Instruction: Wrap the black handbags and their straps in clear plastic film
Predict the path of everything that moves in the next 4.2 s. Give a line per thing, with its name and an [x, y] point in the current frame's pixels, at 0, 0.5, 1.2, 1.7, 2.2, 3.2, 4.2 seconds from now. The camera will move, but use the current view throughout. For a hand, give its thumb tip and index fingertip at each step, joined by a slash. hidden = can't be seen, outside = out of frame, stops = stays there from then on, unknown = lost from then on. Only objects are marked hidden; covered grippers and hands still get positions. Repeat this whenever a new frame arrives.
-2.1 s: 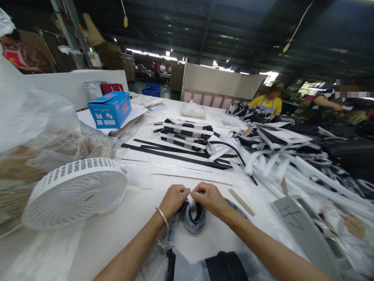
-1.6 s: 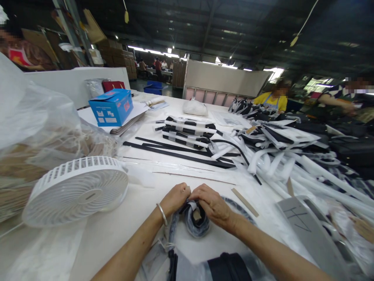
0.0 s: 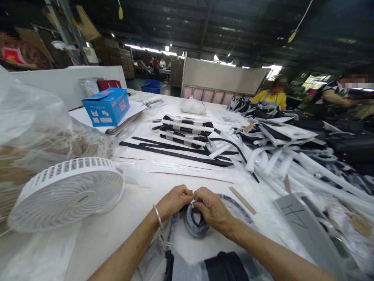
plastic-wrapped black handbag with coiled strap: [213, 266] [215, 268] [216, 279] [214, 280] outside outside outside
left hand: [197, 198]/[189, 199] [199, 206]/[196, 203] [191, 212]/[195, 207] [191, 211]/[192, 211] [189, 210]/[188, 202] [189, 211]/[192, 206] [193, 210]/[193, 211]
right hand: [197, 203]/[198, 207] [199, 206]/[202, 203] [195, 208]/[193, 203] [193, 201]/[193, 200] [197, 205]/[193, 202] [197, 217]/[190, 211] outside

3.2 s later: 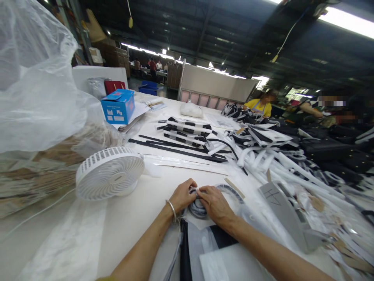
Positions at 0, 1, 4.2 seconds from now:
plastic-wrapped black handbag with coiled strap: [221, 251] [232, 241] [232, 256]
right hand: [201, 198]/[195, 194] [327, 224]/[330, 232] [289, 214]/[287, 209]

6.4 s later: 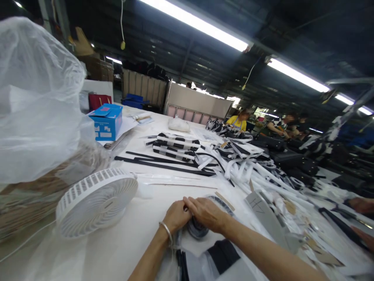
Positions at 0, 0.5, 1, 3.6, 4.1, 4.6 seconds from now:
plastic-wrapped black handbag with coiled strap: [217, 261] [210, 235] [184, 223] outside [245, 279] [229, 192]
right hand: [195, 209]/[185, 202] [193, 213]/[182, 201] [191, 210]/[179, 197] unknown

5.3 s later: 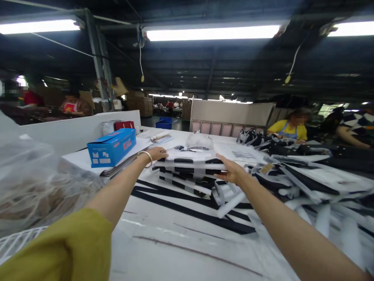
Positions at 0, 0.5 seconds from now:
right hand: [217, 153]/[218, 157] [226, 153]/[224, 162]

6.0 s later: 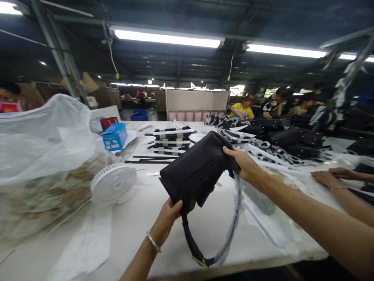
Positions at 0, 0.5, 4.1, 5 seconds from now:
black handbag with gold clasp: [199, 170] [181, 208] [192, 202] [193, 202]
left hand: [182, 198]/[186, 192] [145, 214]/[149, 199] outside unknown
right hand: [222, 147]/[222, 148] [219, 188]/[214, 182] outside unknown

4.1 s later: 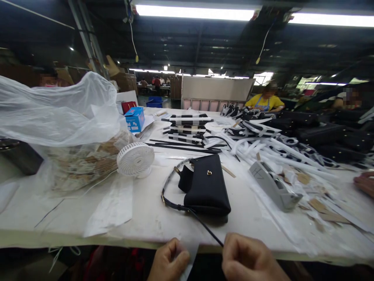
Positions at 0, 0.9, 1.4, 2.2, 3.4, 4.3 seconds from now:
clear plastic strap sleeve: [189, 256] [189, 274] outside [159, 280] [167, 280] [171, 264]

